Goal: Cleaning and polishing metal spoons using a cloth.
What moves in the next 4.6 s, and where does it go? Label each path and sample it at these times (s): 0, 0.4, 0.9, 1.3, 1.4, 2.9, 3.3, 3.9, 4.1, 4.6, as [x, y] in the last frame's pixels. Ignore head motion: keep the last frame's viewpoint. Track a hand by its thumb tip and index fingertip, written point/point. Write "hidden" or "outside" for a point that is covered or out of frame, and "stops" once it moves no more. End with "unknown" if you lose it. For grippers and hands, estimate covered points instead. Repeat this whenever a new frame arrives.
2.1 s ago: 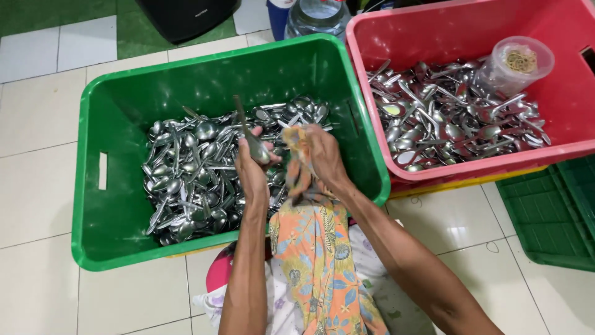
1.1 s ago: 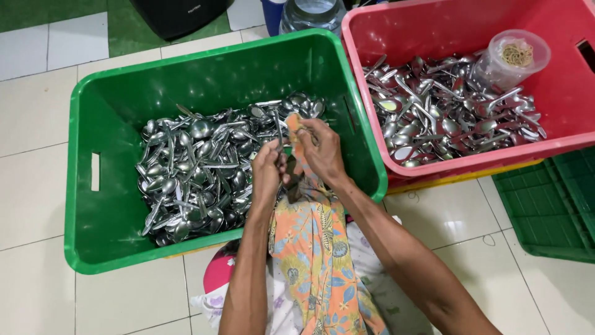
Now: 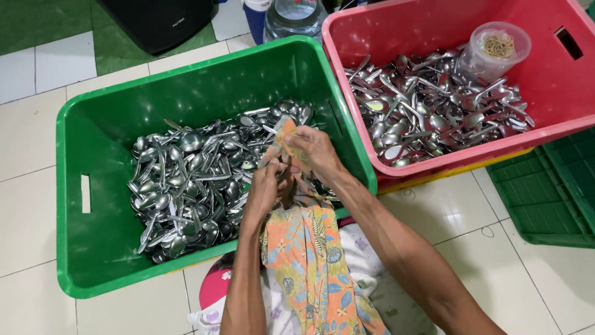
orange floral cloth: [307, 247] [311, 242] [312, 241] [310, 244] [311, 249] [308, 248] [310, 247] [302, 267] [302, 262] [305, 227]
metal spoon: [282, 163] [277, 146] [264, 149] [236, 145] [255, 141] [259, 169] [232, 154] [205, 176] [233, 137] hidden
left hand: [275, 159]/[288, 168] [306, 172]/[296, 176] [275, 145]/[271, 132] [244, 153]/[254, 150] [259, 156]/[271, 163] [224, 146]/[245, 144] [215, 141]/[228, 143] [168, 165]/[181, 163] [204, 128]/[221, 123] [279, 150]/[282, 155]
right hand: [288, 138]/[289, 135] [304, 120]/[303, 128] [293, 133]/[285, 135] [285, 145]/[277, 144] [280, 146]/[272, 141] [268, 173]/[277, 185] [282, 144]/[270, 135] [275, 206]/[280, 205] [274, 204]/[278, 201] [291, 127]/[282, 135]

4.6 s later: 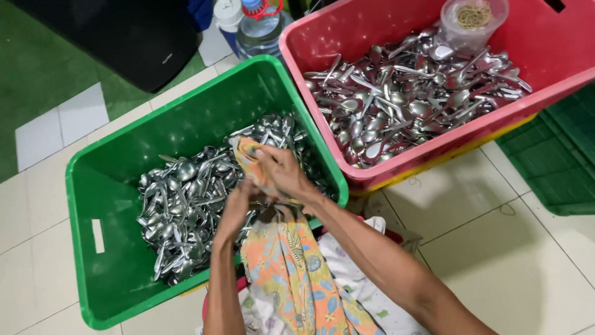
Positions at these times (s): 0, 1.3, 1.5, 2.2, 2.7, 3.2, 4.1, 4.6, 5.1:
orange floral cloth: [288, 247] [266, 229] [265, 224] [283, 255] [290, 242] [290, 237] [291, 240] [301, 255] [302, 250]
metal spoon: hidden hidden hidden hidden hidden hidden [242, 140] [261, 173] [260, 176]
left hand: [253, 176]/[262, 178] [159, 141]/[169, 155] [148, 141]/[151, 155] [234, 174]/[235, 183] [212, 168]/[215, 163] [213, 205]/[215, 200] [238, 181]/[237, 169] [256, 184]/[266, 183] [255, 189]/[266, 190]
right hand: [258, 154]/[252, 163] [266, 168]/[257, 170] [272, 146]/[265, 158] [278, 139]/[283, 133] [290, 138]/[289, 136] [288, 145]/[292, 148] [282, 148]/[286, 156] [273, 162]/[262, 153] [274, 153]/[271, 143]

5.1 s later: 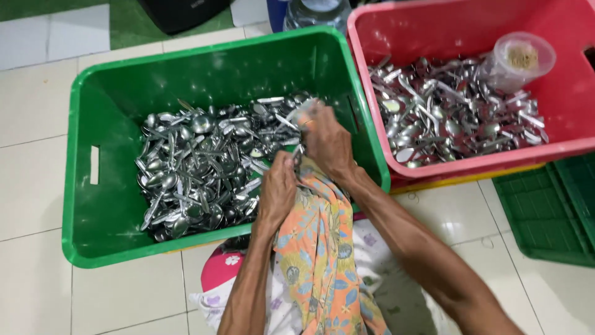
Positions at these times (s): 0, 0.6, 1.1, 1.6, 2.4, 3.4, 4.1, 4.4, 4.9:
orange floral cloth: [318, 237] [316, 225] [320, 234] [320, 230] [318, 242] [318, 237] [322, 226] [322, 229] [323, 245]
metal spoon: [297, 152] [309, 133] [313, 149] [300, 132] [283, 148] [276, 146] [330, 124] [326, 125] [284, 137]
left hand: [290, 164]/[298, 168] [293, 162]/[304, 171] [297, 174]/[306, 187] [287, 163]/[300, 166] [267, 132]/[286, 128] [279, 153]/[285, 149] [317, 170]/[292, 144] [310, 175]/[305, 179] [288, 140]/[294, 130]
right hand: [312, 133]/[313, 121] [332, 118]/[321, 117] [316, 128]/[323, 125] [328, 121]/[331, 106] [286, 162]/[298, 170] [289, 147]/[283, 125] [328, 116]/[326, 119] [321, 118]/[326, 126] [292, 143]/[292, 138]

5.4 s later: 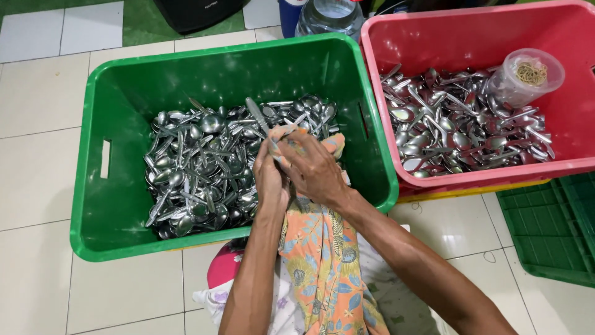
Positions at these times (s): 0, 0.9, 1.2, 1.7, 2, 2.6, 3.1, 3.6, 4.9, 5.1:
orange floral cloth: [321, 247] [317, 247] [319, 246] [320, 244] [318, 241] [310, 249] [321, 235] [300, 252] [300, 244] [299, 241]
metal spoon: [263, 126] [264, 133] [294, 156] [295, 155] [265, 138] [250, 163] [295, 141] [264, 141] hidden hidden
left hand: [276, 147]/[277, 133] [263, 143]/[272, 133] [290, 162]/[302, 170] [290, 165]/[300, 156] [282, 158]/[280, 150] [247, 147]/[245, 149] [280, 169]/[289, 170] [254, 167]/[263, 164] [235, 166]/[228, 163] [239, 161]/[231, 159]
right hand: [288, 164]/[277, 145] [288, 161]/[300, 150] [298, 144]/[299, 135] [309, 139]/[301, 123] [321, 136]/[319, 129] [294, 168]/[297, 168] [329, 129]/[326, 127] [306, 156]/[311, 142] [309, 166]/[312, 161] [307, 165]/[311, 157]

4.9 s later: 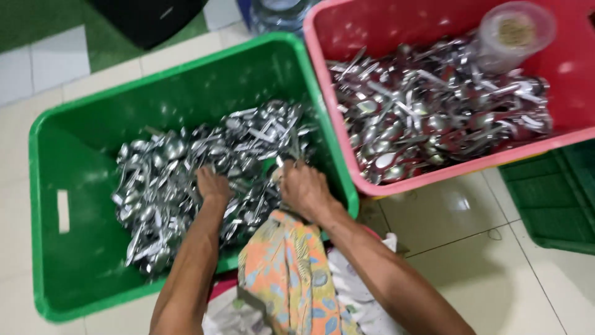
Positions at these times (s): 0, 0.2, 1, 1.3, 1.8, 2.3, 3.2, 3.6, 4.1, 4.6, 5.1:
orange floral cloth: [288, 270] [288, 265] [299, 274] [295, 274] [297, 254] [296, 273] [298, 260] [306, 256] [300, 264] [299, 259] [299, 276]
metal spoon: hidden hidden [238, 153] [257, 152] [263, 167] [253, 180] [284, 116] [302, 98] [284, 106] [287, 103] [239, 147]
left hand: [222, 185]/[215, 183] [223, 180]/[216, 179] [239, 173]/[238, 164] [250, 183]/[259, 174] [254, 188]/[261, 178] [246, 189]/[249, 177] [289, 216]/[264, 189] [299, 194]/[296, 212] [299, 205]/[281, 183] [285, 187]/[273, 191] [258, 176]/[264, 164]
right hand: [286, 184]/[291, 176] [285, 182]/[289, 170] [274, 167]/[269, 156] [260, 168]/[250, 159] [282, 132]/[279, 127] [252, 170]/[248, 161] [275, 146]/[282, 151] [278, 139]/[279, 146] [272, 146]/[272, 154] [272, 154]/[272, 152] [257, 202]/[258, 200]

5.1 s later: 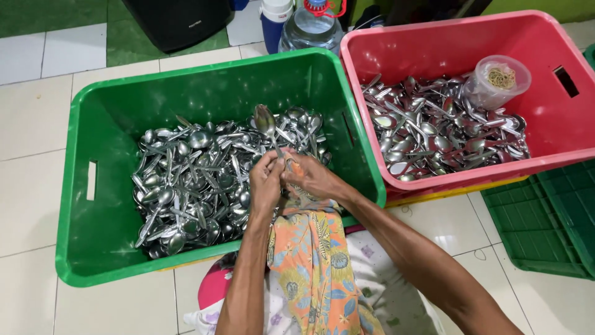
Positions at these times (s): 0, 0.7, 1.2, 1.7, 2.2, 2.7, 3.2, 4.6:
orange floral cloth: [311, 253] [310, 250] [312, 252] [309, 239] [310, 250] [314, 240] [311, 250] [303, 282]
metal spoon: [271, 133] [290, 140] [297, 162] [282, 140] [298, 161] [302, 141] [295, 138] [191, 168]
left hand: [281, 162]/[287, 153] [281, 165]/[293, 168] [289, 170]/[297, 177] [275, 167]/[286, 164] [289, 169]/[299, 176] [288, 168]/[300, 172] [307, 182]/[295, 157] [159, 179]/[160, 172]
right hand: [281, 182]/[282, 181] [296, 151]/[289, 136] [303, 137]/[308, 137] [318, 133]/[315, 123] [307, 140]/[300, 128] [330, 130]/[321, 134] [293, 151]/[297, 151] [291, 210]/[289, 206]

